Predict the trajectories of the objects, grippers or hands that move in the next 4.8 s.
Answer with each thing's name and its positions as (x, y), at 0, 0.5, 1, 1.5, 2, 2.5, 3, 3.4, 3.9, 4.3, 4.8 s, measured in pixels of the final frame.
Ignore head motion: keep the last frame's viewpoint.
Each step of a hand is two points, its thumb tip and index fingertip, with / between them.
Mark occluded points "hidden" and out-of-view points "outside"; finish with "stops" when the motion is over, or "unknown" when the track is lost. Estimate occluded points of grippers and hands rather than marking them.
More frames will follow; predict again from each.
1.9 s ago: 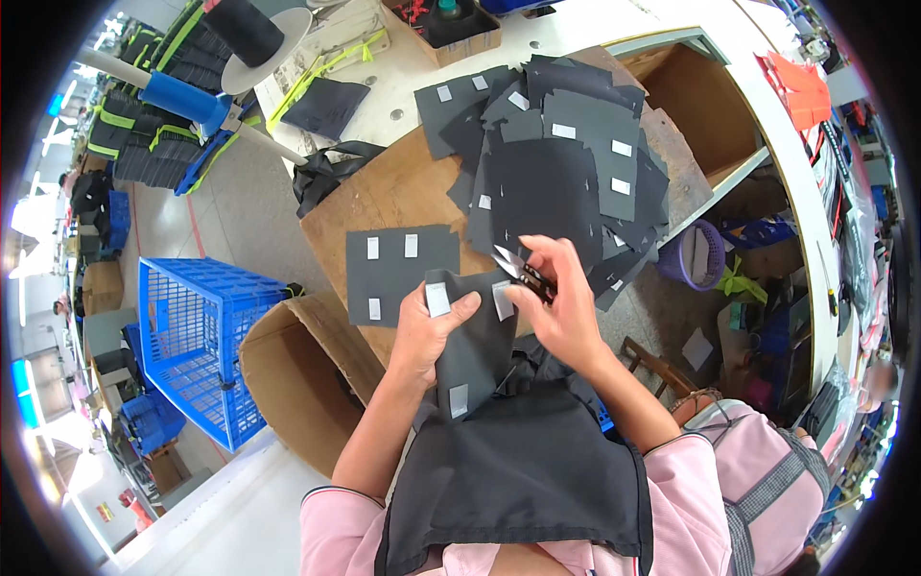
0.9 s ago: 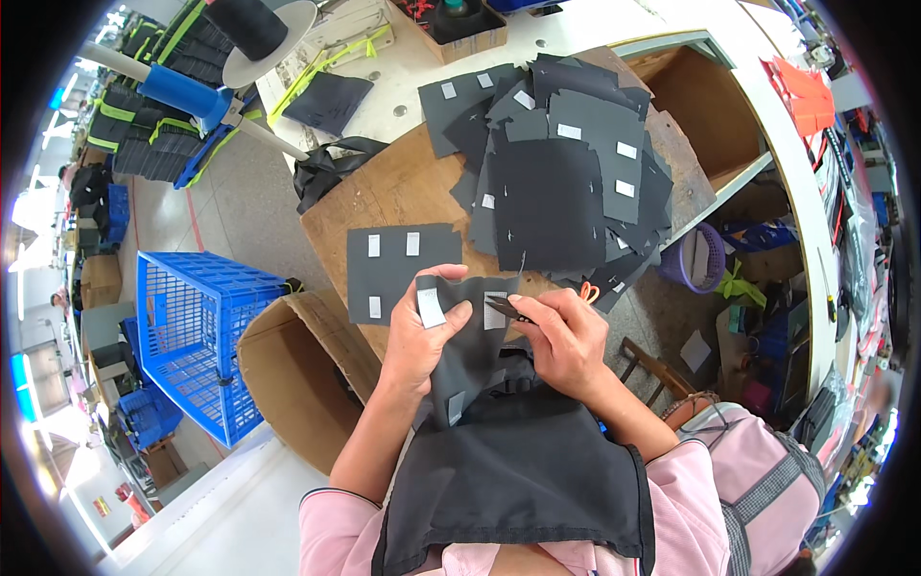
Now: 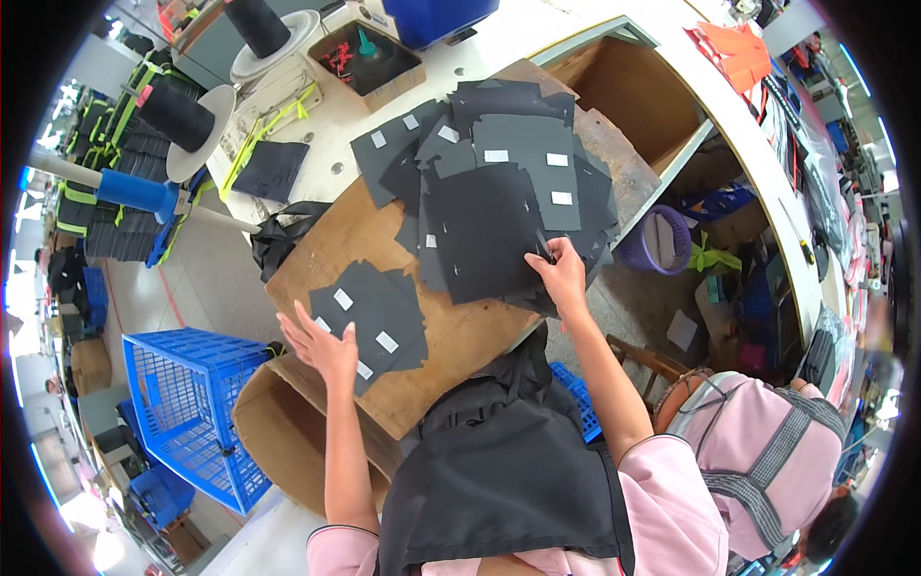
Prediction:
black thread snips with orange loop: (547, 251) (499, 350) (498, 293) (488, 333) (507, 309) (505, 314) (485, 339) (483, 342) (479, 335) (485, 332) (476, 338)
dark gray fabric panel with white patches: (486, 233) (494, 304) (470, 365) (441, 354) (442, 330) (451, 386) (443, 371) (443, 370) (446, 385) stops
left hand: (349, 328)/(297, 303) (463, 327)/(458, 266) (450, 339)/(455, 332) (442, 335)/(453, 330) (441, 338)/(452, 334) (454, 347)/(451, 335) (437, 338)/(429, 316) (434, 344)/(419, 315) (440, 349)/(426, 310) stops
right hand: (533, 256)/(550, 249) (472, 325)/(458, 303) (481, 305)/(492, 280) (485, 340)/(482, 318) (504, 321)/(501, 300) (488, 332)/(472, 324) (482, 349)/(482, 324) (473, 352)/(476, 329) (493, 343)/(481, 326) (499, 340)/(490, 323) (494, 343)/(483, 329)

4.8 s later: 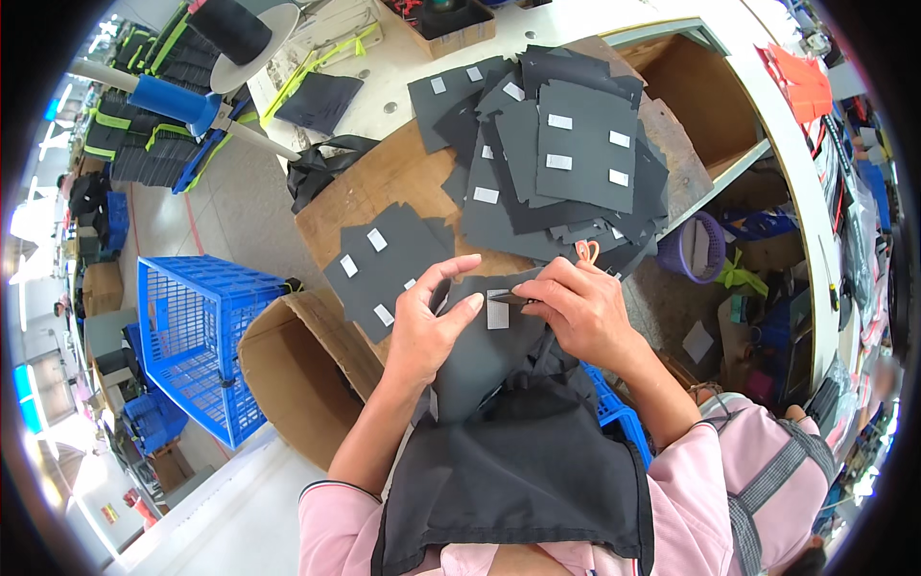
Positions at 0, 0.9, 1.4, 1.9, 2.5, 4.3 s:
black thread snips with orange loop: (518, 300) (533, 343) (562, 273) (576, 293) (548, 327) (521, 306)
dark gray fabric panel with white patches: (481, 341) (464, 270) (476, 269) (484, 346) (475, 350) (489, 342)
left hand: (481, 302)/(474, 264) (412, 245)/(395, 225) (398, 298)/(353, 270) (488, 317)/(488, 303) (489, 322)/(489, 302) (488, 310)/(484, 299)
right hand: (535, 309)/(529, 292) (518, 319)/(526, 325) (534, 276)/(528, 279) (554, 294)/(574, 261) (539, 332)/(545, 312) (537, 319)/(532, 296)

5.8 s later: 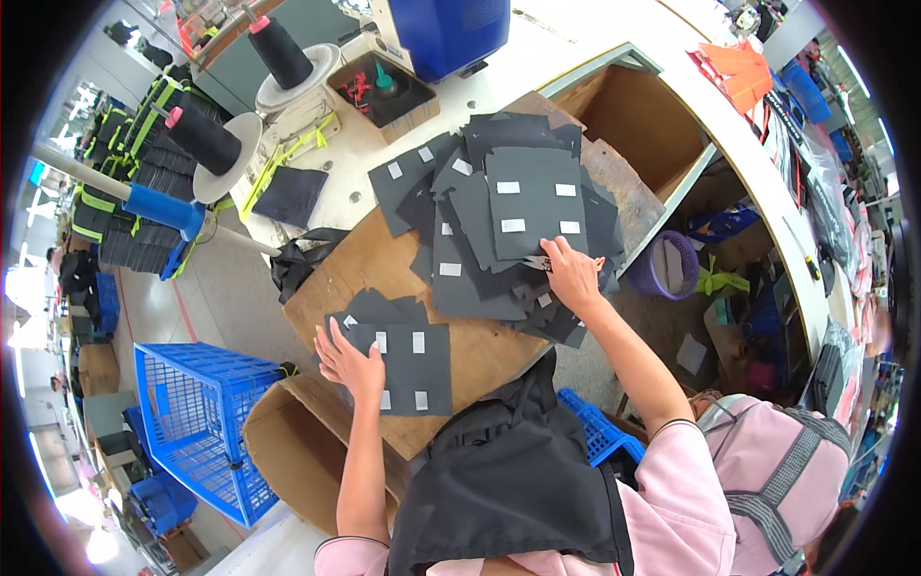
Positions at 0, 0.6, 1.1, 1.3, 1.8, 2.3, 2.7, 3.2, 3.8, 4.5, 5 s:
black thread snips with orange loop: (547, 264) (494, 366) (499, 341) (511, 349) (502, 352) (529, 316) (512, 338) (494, 361) (528, 362) (487, 326) (492, 363)
dark gray fabric panel with white patches: (401, 369) (380, 375) stops
dark gray fabric panel with white patches: (538, 204) (505, 327) (468, 388) (464, 389) (464, 398) (465, 383) (461, 395) (457, 397) (429, 348) (449, 399) (447, 406)
left hand: (370, 348)/(329, 321) (477, 317)/(484, 309) (466, 341)/(471, 336) (458, 338)/(467, 334) (459, 350)/(467, 344) (453, 340)/(466, 337) (467, 353)/(470, 348) (455, 362)/(462, 363) (398, 334)/(392, 322) (463, 365)/(459, 344) (459, 371)/(457, 352)
right hand: (550, 265)/(548, 243) (483, 363)/(484, 365) (484, 354)/(490, 320) (505, 358)/(506, 335) (510, 356)/(505, 337) (517, 336)/(514, 294) (494, 346)/(497, 334) (502, 368)/(493, 348) (513, 370)/(513, 346) (478, 339)/(479, 305) (495, 371)/(488, 351)

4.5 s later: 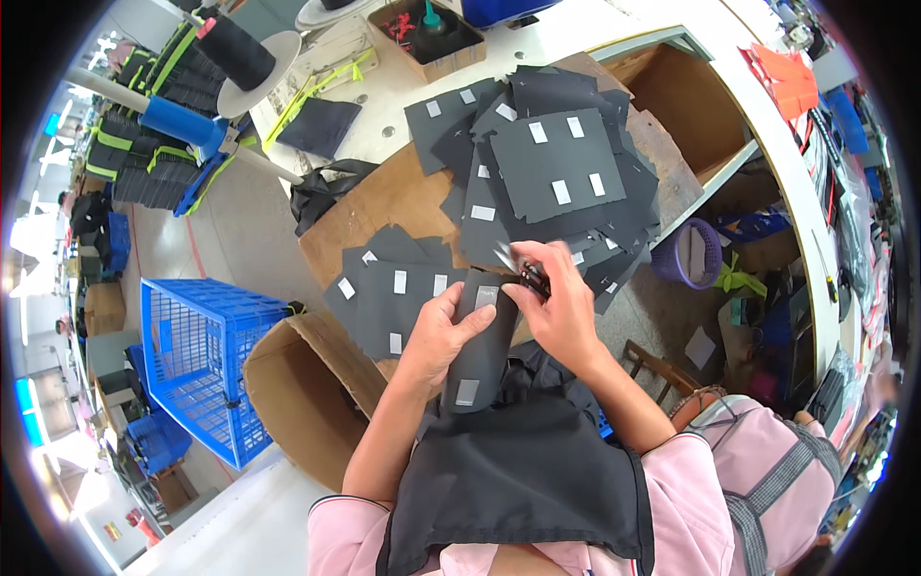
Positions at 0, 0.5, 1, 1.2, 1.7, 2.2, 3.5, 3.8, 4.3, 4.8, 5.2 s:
black thread snips with orange loop: (527, 272) (526, 312) (518, 312) (533, 319) (554, 293) (540, 310) (530, 314) (584, 231) (587, 202) (571, 271) (530, 282)
dark gray fabric panel with white patches: (479, 343) (477, 351) (471, 355) (475, 357) (486, 344) (488, 344) (468, 340) (404, 298) (395, 294) stops
dark gray fabric panel with white patches: (558, 163) (558, 163) (558, 163) (558, 163) (558, 163) (558, 163) (558, 163) (558, 163) (550, 157) (494, 240) (457, 335)
left hand: (495, 310)/(491, 289) (490, 316)/(489, 296) (491, 321)/(491, 300) (493, 324)/(493, 303) (485, 321)/(487, 299) (474, 299)/(477, 303) (459, 301)/(451, 281) (387, 298)/(337, 271) (469, 228)/(481, 225) (504, 248)/(499, 234) (463, 273)/(462, 279)
right hand: (514, 284)/(522, 248) (526, 322)/(524, 298) (524, 320)/(520, 300) (528, 322)/(529, 302) (533, 301)/(532, 282) (526, 316)/(535, 289) (526, 321)/(528, 301) (580, 237)/(590, 209) (591, 198)/(583, 191) (555, 261)/(544, 218) (518, 287)/(525, 256)

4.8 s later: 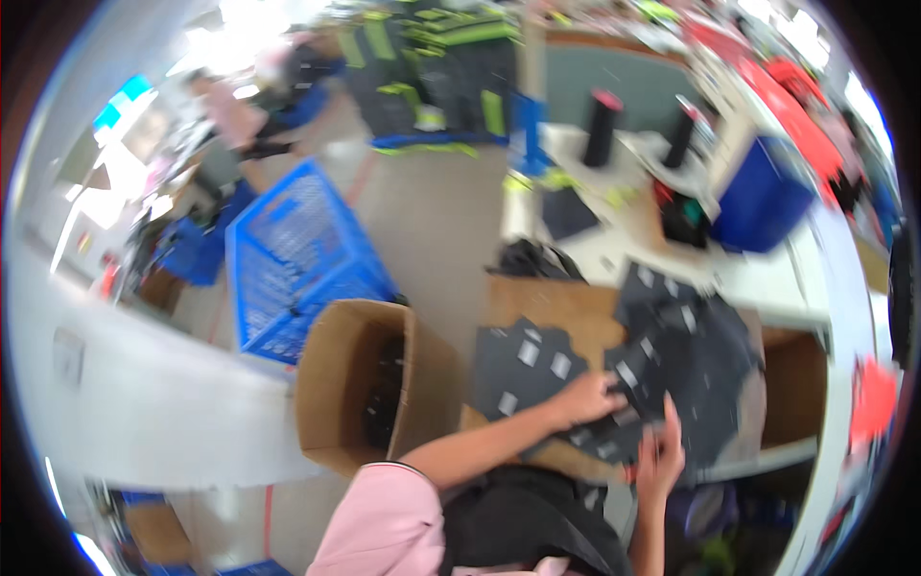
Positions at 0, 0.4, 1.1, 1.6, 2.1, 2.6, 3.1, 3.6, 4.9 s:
black thread snips with orange loop: (655, 446) (631, 436) (620, 450) (625, 451) (626, 455) (621, 460) stops
dark gray fabric panel with white patches: (627, 395) (580, 437) (583, 446) (590, 460) stops
left hand: (623, 403)/(623, 391) (600, 402)/(593, 404) (598, 411)/(592, 412) (591, 450)/(591, 430) (598, 434)/(600, 414) (594, 439)/(604, 411) (592, 441)/(604, 411) (592, 444)/(607, 412) (593, 445)/(617, 411)
right hand: (650, 434)/(665, 402) (620, 434)/(642, 418) (611, 454)/(625, 438) (604, 455)/(612, 457) (616, 457)/(632, 444) (611, 466)/(626, 452) stops

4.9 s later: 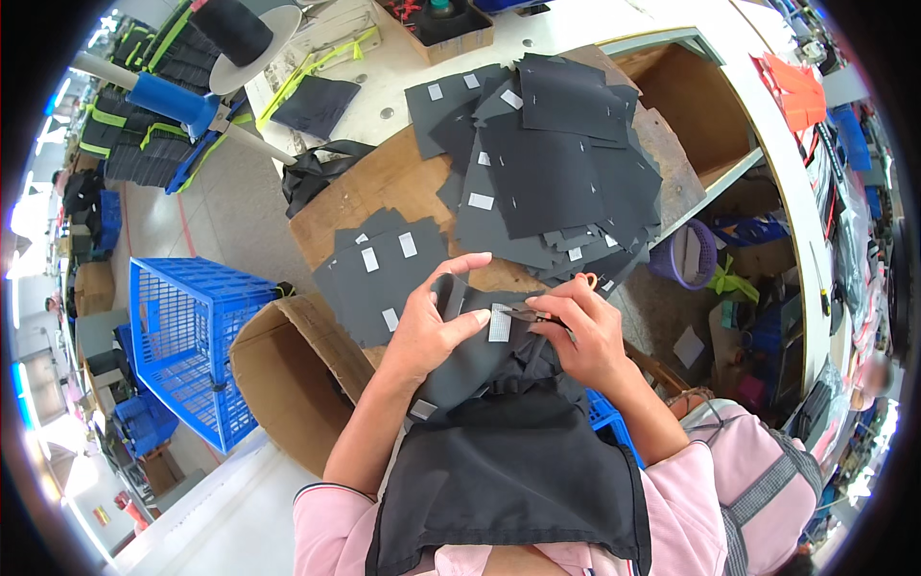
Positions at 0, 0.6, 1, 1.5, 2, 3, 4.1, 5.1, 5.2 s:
black thread snips with orange loop: (534, 315) (537, 321) (529, 336) (548, 292) (528, 297) (552, 297) (507, 299) (548, 278) (567, 245)
dark gray fabric panel with white patches: (469, 351) (468, 353) (444, 282) (520, 309) (476, 330) (485, 327) (470, 323) (456, 322) (412, 294)
left hand: (484, 320)/(486, 262) (485, 317)/(483, 259) (410, 253)/(386, 221) (493, 333)/(479, 224) (493, 307)/(490, 283) (471, 290)/(472, 275) (471, 287)/(464, 266) (434, 273)/(425, 252) (389, 264)/(366, 238)
right hand: (536, 323)/(538, 303) (538, 326)/(540, 306) (524, 331)/(508, 323) (517, 314)/(522, 303) (519, 308)/(527, 282) (530, 315)/(529, 303) (514, 314)/(512, 292) (528, 284)/(536, 258) (551, 257)/(565, 223)

